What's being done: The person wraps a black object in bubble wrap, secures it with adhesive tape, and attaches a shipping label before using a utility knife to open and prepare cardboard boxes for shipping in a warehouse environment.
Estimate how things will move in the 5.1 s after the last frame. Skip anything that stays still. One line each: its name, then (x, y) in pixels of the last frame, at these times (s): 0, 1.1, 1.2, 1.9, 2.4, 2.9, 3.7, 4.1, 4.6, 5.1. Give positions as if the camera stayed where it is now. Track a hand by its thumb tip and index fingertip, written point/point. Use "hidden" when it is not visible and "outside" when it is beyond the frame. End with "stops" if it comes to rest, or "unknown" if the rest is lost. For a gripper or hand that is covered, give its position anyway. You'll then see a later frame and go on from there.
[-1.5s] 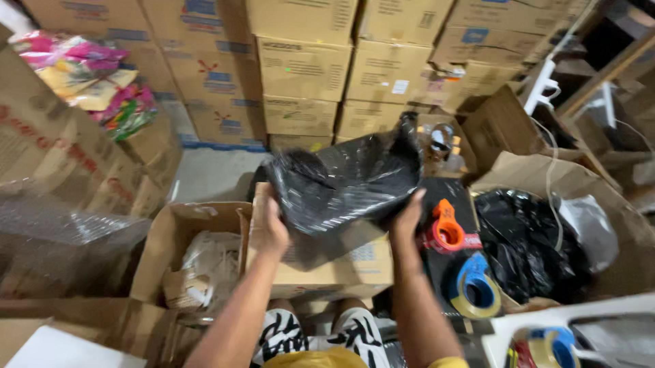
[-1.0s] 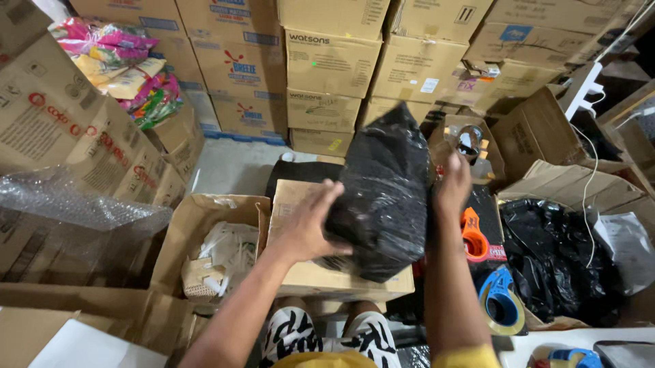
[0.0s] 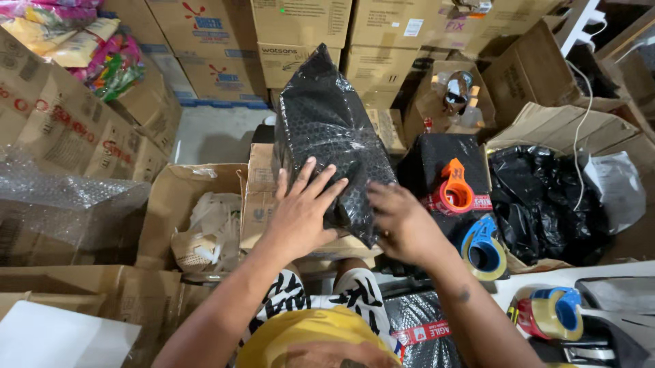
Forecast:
black wrapped package: (330, 143) (347, 153) (348, 150) (339, 149) (348, 169) (359, 164) (362, 205) (352, 208) (360, 183) (340, 155)
blue tape dispenser with clear tape: (482, 248) (482, 248) (482, 248) (482, 248) (482, 248) (501, 244) (442, 80) (398, 104) (411, 129) (410, 187)
left hand: (344, 232)/(342, 176) (355, 162)/(347, 114) (354, 163)/(343, 101) (345, 171)/(335, 106) (357, 163)/(329, 85) (373, 166)/(358, 120) (424, 236)/(408, 184) (413, 225)/(400, 175) (392, 205)/(381, 142) (366, 159)/(333, 91)
right hand: (378, 237)/(376, 222) (383, 109)/(388, 102) (376, 96)/(386, 72) (328, 76)/(318, 47) (350, 117)/(337, 101) (465, 226)/(504, 222) (462, 43)/(456, 29) (388, 52)/(396, 44) (428, 101)/(433, 89) (412, 194)/(439, 152)

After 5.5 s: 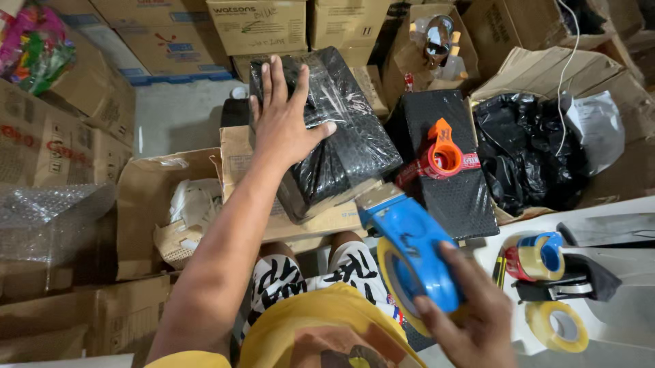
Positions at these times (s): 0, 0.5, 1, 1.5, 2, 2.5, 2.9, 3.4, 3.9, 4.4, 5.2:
black wrapped package: (321, 133) (326, 140) (330, 140) (302, 150) (291, 140) (300, 146) (284, 140) (314, 146) (290, 167) (290, 167) (314, 171)
blue tape dispenser with clear tape: (411, 256) (402, 258) (397, 245) (482, 196) (468, 203) stops
orange tape dispenser with red fragile tape: (441, 151) (441, 151) (441, 151) (441, 151) (441, 151) (441, 151) (441, 151) (445, 147) (410, 162) (338, 225) (347, 246)
left hand: (331, 132)/(301, 67) (366, 179)/(354, 115) (338, 160)/(335, 117) (317, 200)/(311, 138) (321, 206)/(315, 147) (323, 228)/(252, 191) (254, 236)/(219, 195) (301, 232)/(272, 203) (293, 154)/(291, 168) (321, 171)/(322, 186) (292, 134)/(252, 103)
right hand: (419, 299)/(444, 244) (405, 286)/(423, 238) (395, 265)/(403, 224) (446, 208)/(458, 191) (304, 71)/(311, 45) (251, 59)/(284, 61) (360, 85)/(342, 100) (424, 156)/(455, 145) (431, 182)/(442, 163) (339, 267)/(375, 223) (346, 268)/(358, 239)

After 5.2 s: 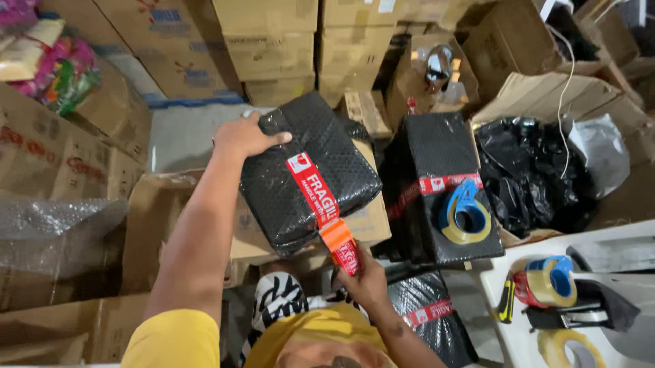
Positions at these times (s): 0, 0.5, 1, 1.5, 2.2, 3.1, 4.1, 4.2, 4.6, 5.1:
black wrapped package: (307, 172) (300, 182) (232, 121) (257, 133) (247, 145) (252, 156) (242, 138) (246, 136) (249, 134) (247, 127)
orange tape dispenser with red fragile tape: (341, 247) (346, 189) (299, 161) (299, 194) (238, 132) (303, 215) (280, 120) (307, 160) (313, 201) (301, 182)
left hand: (288, 137)/(251, 108) (264, 134)/(255, 126) (269, 182)/(234, 121) (161, 111)/(176, 113) (192, 124)/(174, 113) (166, 137)/(183, 135) (254, 140)/(227, 108) (247, 130)/(220, 101) (238, 125)/(215, 96) (287, 148)/(266, 82)
right hand: (341, 270)/(354, 242) (348, 220)/(372, 180) (311, 198)/(335, 157) (298, 217)/(314, 191) (236, 151)/(256, 131) (305, 238)/(320, 204) (284, 134)/(300, 88) (312, 185)/(326, 148) (314, 225)/(334, 194) (299, 208)/(320, 176)

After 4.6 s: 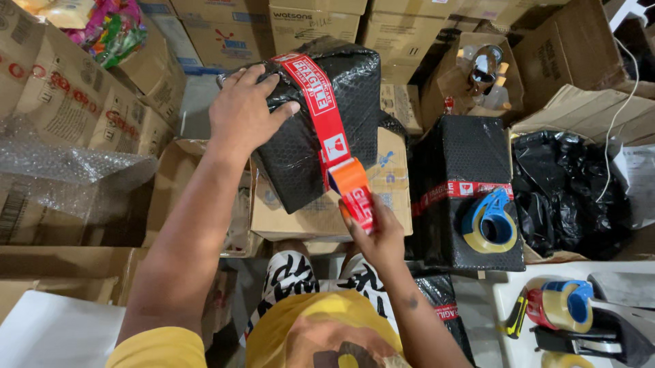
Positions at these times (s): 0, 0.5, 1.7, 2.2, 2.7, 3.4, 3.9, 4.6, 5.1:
black wrapped package: (307, 121) (305, 113) (295, 121) (307, 152) (295, 143) (312, 162) stops
orange tape dispenser with red fragile tape: (354, 196) (346, 176) (488, 162) (469, 176) stops
white shipping label: (61, 331) (61, 331) (61, 331) (61, 331) (61, 331) (63, 325) (13, 134) (175, 307) (274, 324)
left hand: (293, 110)/(274, 77) (336, 139)/(329, 69) (294, 104)/(244, 61) (295, 159)/(237, 129) (297, 153)/(247, 127) (241, 216)/(230, 205) (128, 280)/(96, 281) (155, 263)/(213, 262) (307, 299)/(306, 294)
right hand: (351, 221)/(375, 193) (340, 202)/(365, 172) (467, 173)/(484, 156) (432, 151)/(447, 132) (294, 166)/(309, 124) (63, 293)/(44, 253) (87, 173)/(74, 119) (315, 297)/(300, 275) (355, 301)/(347, 292)

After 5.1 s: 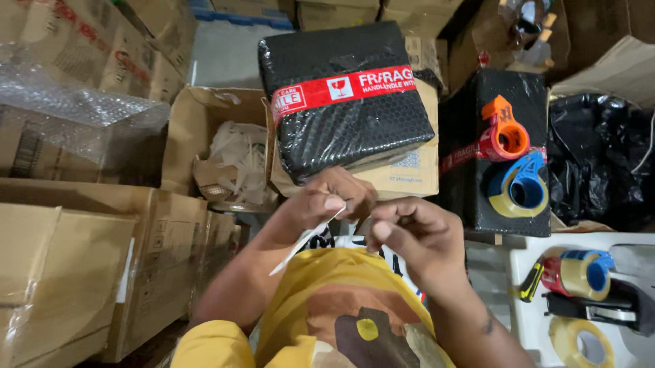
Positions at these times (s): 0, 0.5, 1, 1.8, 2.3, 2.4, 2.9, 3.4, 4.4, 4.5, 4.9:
white shipping label: (309, 237) (322, 240) (331, 245) (328, 237) (327, 234) (328, 233) (331, 232) (329, 231) (323, 184) (292, 163) (274, 185)
left hand: (345, 215)/(337, 220) (342, 205)/(373, 225) (360, 211)/(337, 203) (366, 221)/(336, 199) (365, 219)/(334, 197) (366, 219)/(334, 197) (363, 215)/(332, 195) (362, 212)/(332, 193) (342, 213)/(352, 192) (329, 214)/(327, 192) (269, 207)/(256, 206)
right hand: (387, 229)/(378, 221) (369, 205)/(365, 194) (386, 215)/(378, 217) (382, 217)/(377, 218) (380, 216)/(376, 216) (380, 216)/(377, 215) (386, 213)/(381, 214) (379, 213)/(378, 212) (349, 198)/(344, 196) (337, 196)/(331, 194) (280, 165)/(282, 165)

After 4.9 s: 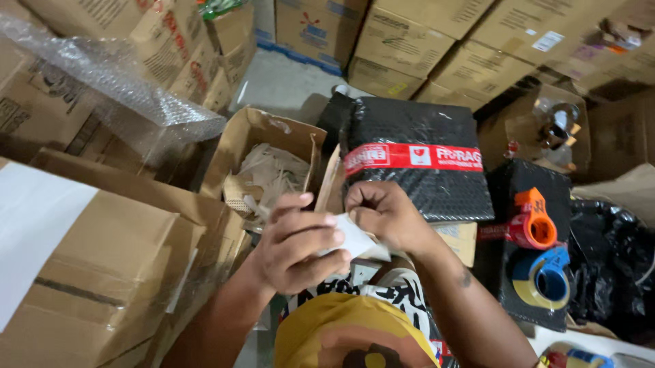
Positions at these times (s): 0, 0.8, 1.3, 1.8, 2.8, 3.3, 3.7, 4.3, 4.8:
white shipping label: (350, 237) (272, 211) (284, 209) (290, 184) (310, 183) (306, 198) (299, 199) (287, 188) (288, 148)
white label backing paper: hidden hidden hidden hidden (387, 180) (421, 187) (409, 180) (336, 180) (404, 190)
left hand: (353, 261)/(347, 259) (238, 163)/(254, 159) (246, 148)/(260, 145) (242, 139)/(255, 138) (316, 158)/(312, 121) (317, 179)/(311, 145) (315, 178)/(308, 151) (306, 182)/(295, 151) (291, 162)/(275, 138)
right hand: (352, 217)/(353, 218) (277, 204)/(272, 182) (314, 207)/(317, 181) (318, 222)/(325, 207) (411, 167)/(411, 169) (447, 158)/(451, 148) (439, 158)/(439, 133) (324, 175)/(322, 164) (351, 165)/(334, 133)

